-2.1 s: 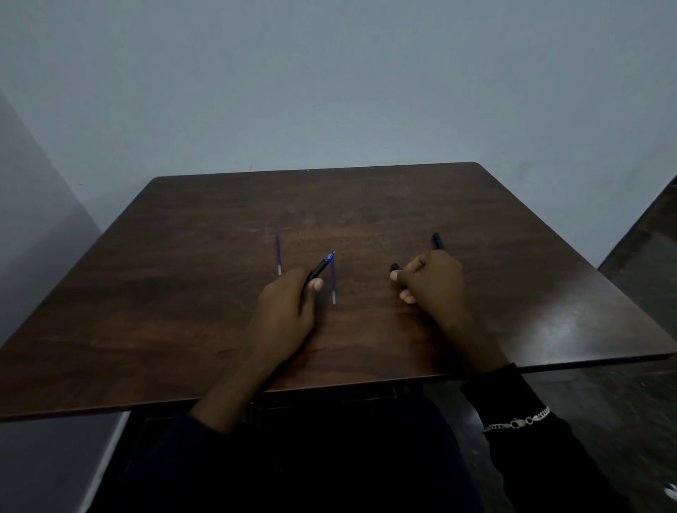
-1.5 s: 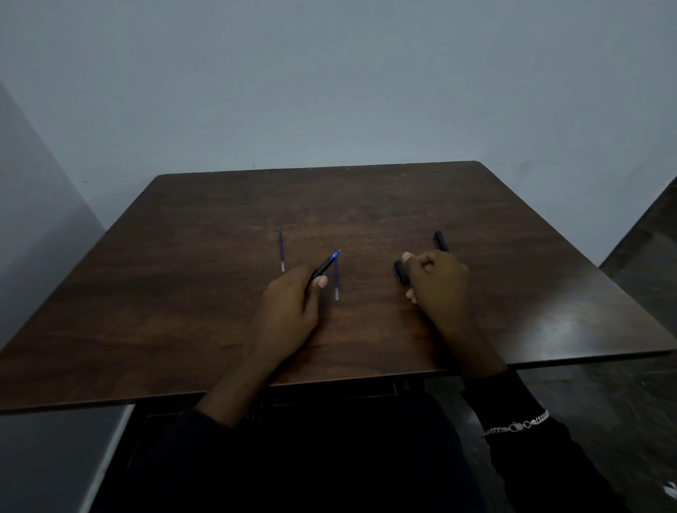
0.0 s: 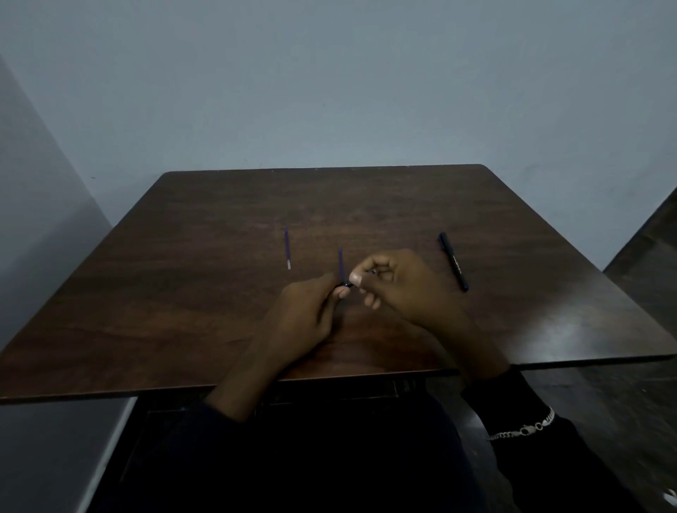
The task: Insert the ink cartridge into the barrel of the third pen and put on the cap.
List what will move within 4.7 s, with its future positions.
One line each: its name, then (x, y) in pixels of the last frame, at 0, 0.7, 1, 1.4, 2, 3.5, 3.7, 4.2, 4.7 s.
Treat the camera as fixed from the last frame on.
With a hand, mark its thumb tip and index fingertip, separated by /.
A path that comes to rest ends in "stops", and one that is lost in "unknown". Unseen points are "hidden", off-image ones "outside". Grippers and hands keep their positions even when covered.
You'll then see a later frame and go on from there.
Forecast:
dark pen barrel: (337, 286) (340, 285) (340, 287) (340, 287) (340, 287) (321, 294) stops
blue pen tip section: (351, 283) (362, 278) (354, 284) (356, 284) (366, 276) (416, 238) (435, 245) (419, 274) (414, 272)
left hand: (341, 288)/(339, 294) (342, 288)/(338, 295) (343, 288)/(339, 297) (344, 289)/(337, 300) (344, 289)/(338, 298) (337, 282)/(327, 297) stops
right hand: (355, 275)/(355, 282) (370, 294)/(350, 274) (359, 276)/(358, 282) (357, 270)/(361, 284) (362, 285)/(359, 280) (417, 239)/(413, 229) (429, 241)/(438, 226) (416, 267)/(416, 267) (422, 251)/(424, 268)

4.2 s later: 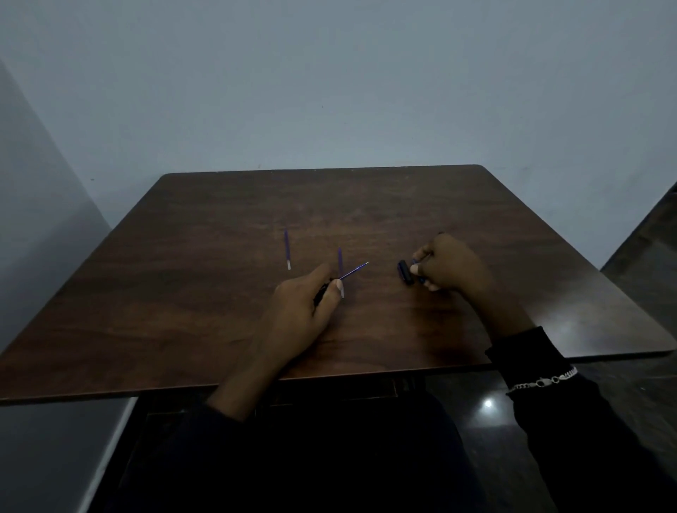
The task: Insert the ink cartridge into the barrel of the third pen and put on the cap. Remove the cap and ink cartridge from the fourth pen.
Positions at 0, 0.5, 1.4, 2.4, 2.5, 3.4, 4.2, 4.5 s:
dark pen barrel: (320, 293) (321, 293) (318, 290) (253, 280) (254, 280) (259, 280) (270, 273) (278, 276)
blue ink cartridge: (341, 265) (341, 265) (341, 265) (341, 265) (341, 265) (341, 265) (345, 284) (345, 266)
blue ink cartridge: (353, 271) (354, 270) (350, 262) (305, 255) (304, 255) (300, 250) stops
left hand: (336, 281)/(327, 295) (337, 281)/(328, 295) (332, 278)/(338, 282) (264, 265)/(266, 278) (265, 265)/(265, 279) (269, 268)/(272, 280) (270, 272)/(271, 287) (280, 277)/(280, 290)
right hand: (415, 267)/(416, 266) (421, 251)/(423, 267) (341, 271)/(338, 272) (302, 235)/(305, 236) (300, 233)/(304, 232) (318, 216)/(333, 226) (341, 268)/(342, 272) (338, 256)/(354, 263)

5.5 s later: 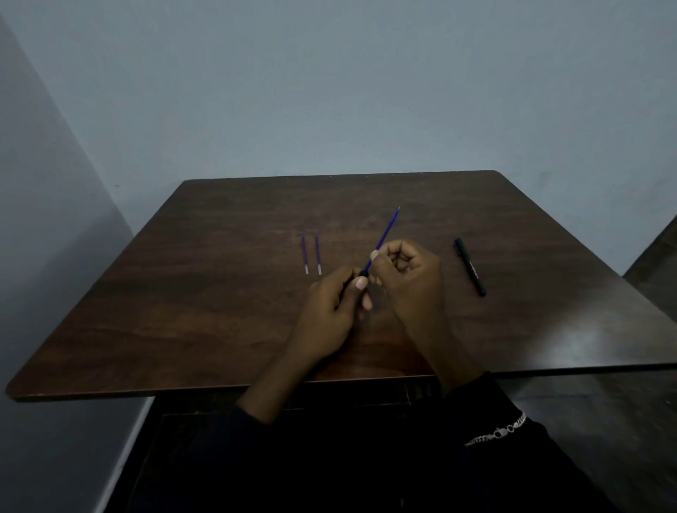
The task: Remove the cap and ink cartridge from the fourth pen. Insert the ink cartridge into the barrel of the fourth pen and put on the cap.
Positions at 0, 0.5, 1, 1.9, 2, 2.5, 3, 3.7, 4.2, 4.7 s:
blue pen tip section: hidden hidden hidden (429, 279) (429, 278) (432, 248) (404, 236) (394, 241) (377, 269) (380, 280)
blue ink cartridge: (382, 240) (374, 257) (370, 271) (376, 267) (376, 267) (377, 267) (378, 268) (378, 268) hidden hidden
left hand: (359, 274)/(369, 291) (360, 277)/(366, 293) (359, 279)/(365, 294) (359, 281)/(370, 291) (359, 281)/(370, 291) (360, 281)/(370, 293) (361, 281)/(369, 293) (363, 282)/(370, 294) (363, 283)/(366, 298) (368, 288)/(365, 304)
right hand: (376, 251)/(376, 263) (372, 255)/(369, 266) (379, 256)/(376, 256) (440, 270)/(442, 277) (438, 268)/(446, 273) (431, 247)/(430, 258) (406, 232)/(402, 234) (397, 240)/(395, 240) (377, 269)/(375, 269) (385, 262)/(384, 251)

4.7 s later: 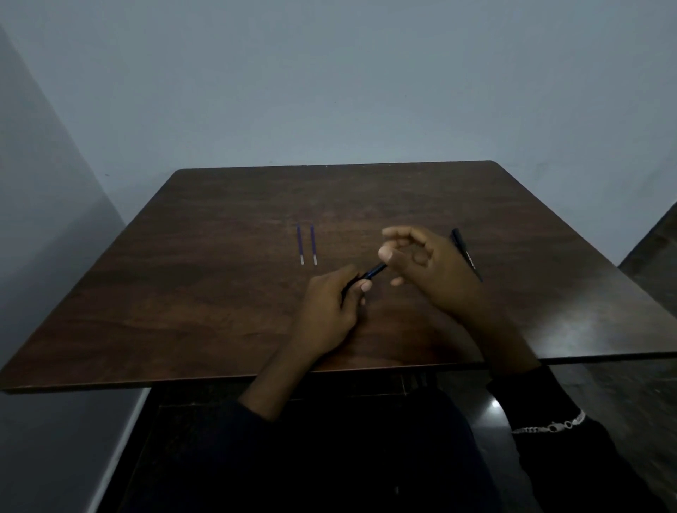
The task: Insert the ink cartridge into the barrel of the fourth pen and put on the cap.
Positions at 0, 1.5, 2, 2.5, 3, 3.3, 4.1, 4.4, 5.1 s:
dark pen barrel: (352, 283) (370, 289) (370, 288) (369, 287) (369, 287) (367, 288) (359, 283) stops
dark pen cap: (419, 265) (419, 265) (419, 265) (419, 265) (419, 265) (417, 266) (414, 268) (411, 241) (383, 264)
blue pen tip section: (377, 270) (385, 285) (385, 284) (384, 282) (385, 283) (393, 278) (383, 270) (382, 267) hidden
left hand: (364, 277)/(361, 294) (371, 290)/(379, 283) (370, 288)/(378, 284) (369, 286)/(372, 288) (370, 287)/(373, 290) (368, 288)/(368, 296) (365, 282)/(359, 297) (365, 280)/(355, 297) (357, 281)/(355, 296)
right hand: (381, 251)/(380, 240) (386, 267)/(397, 296) (387, 267)/(398, 296) (386, 266)/(394, 292) (386, 269)/(390, 288) (385, 274)/(384, 276) (409, 262)/(410, 261) (412, 242)/(412, 228) (383, 264)/(387, 249)

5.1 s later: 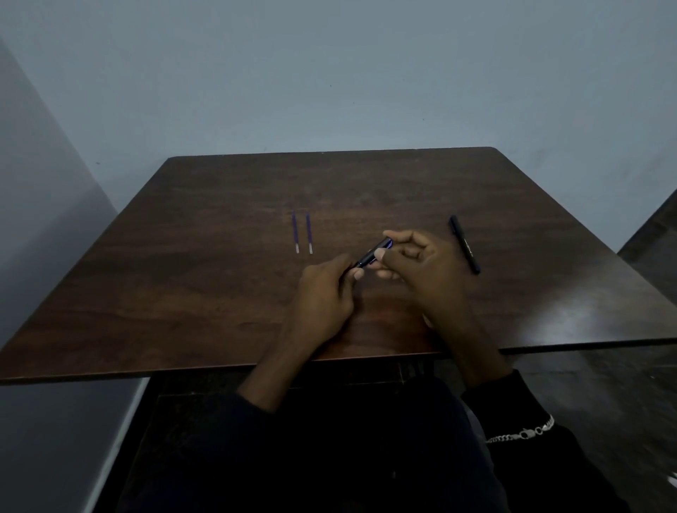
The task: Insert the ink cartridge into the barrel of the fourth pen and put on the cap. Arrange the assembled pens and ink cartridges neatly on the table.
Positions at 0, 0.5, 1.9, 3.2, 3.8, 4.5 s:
dark pen barrel: (351, 269) (353, 261) (435, 243) hidden (448, 248) (448, 248)
dark pen cap: (378, 251) (372, 237) (427, 222) hidden (435, 224) (435, 224)
blue ink cartridge: (295, 233) (295, 233) (295, 233) (295, 233) (296, 235) (359, 254)
blue ink cartridge: (309, 233) (309, 233) (309, 233) (309, 233) (310, 234) (386, 252)
left hand: (352, 269)/(350, 284) (355, 259)/(358, 267) (429, 231)/(423, 235) (377, 226)/(375, 234) (299, 227)/(285, 228) (356, 239)/(355, 232)
right hand: (379, 251)/(383, 236) (378, 259)/(383, 242) (437, 248)/(444, 256) (407, 225)/(418, 227) (307, 214)/(318, 220) (383, 244)/(396, 240)

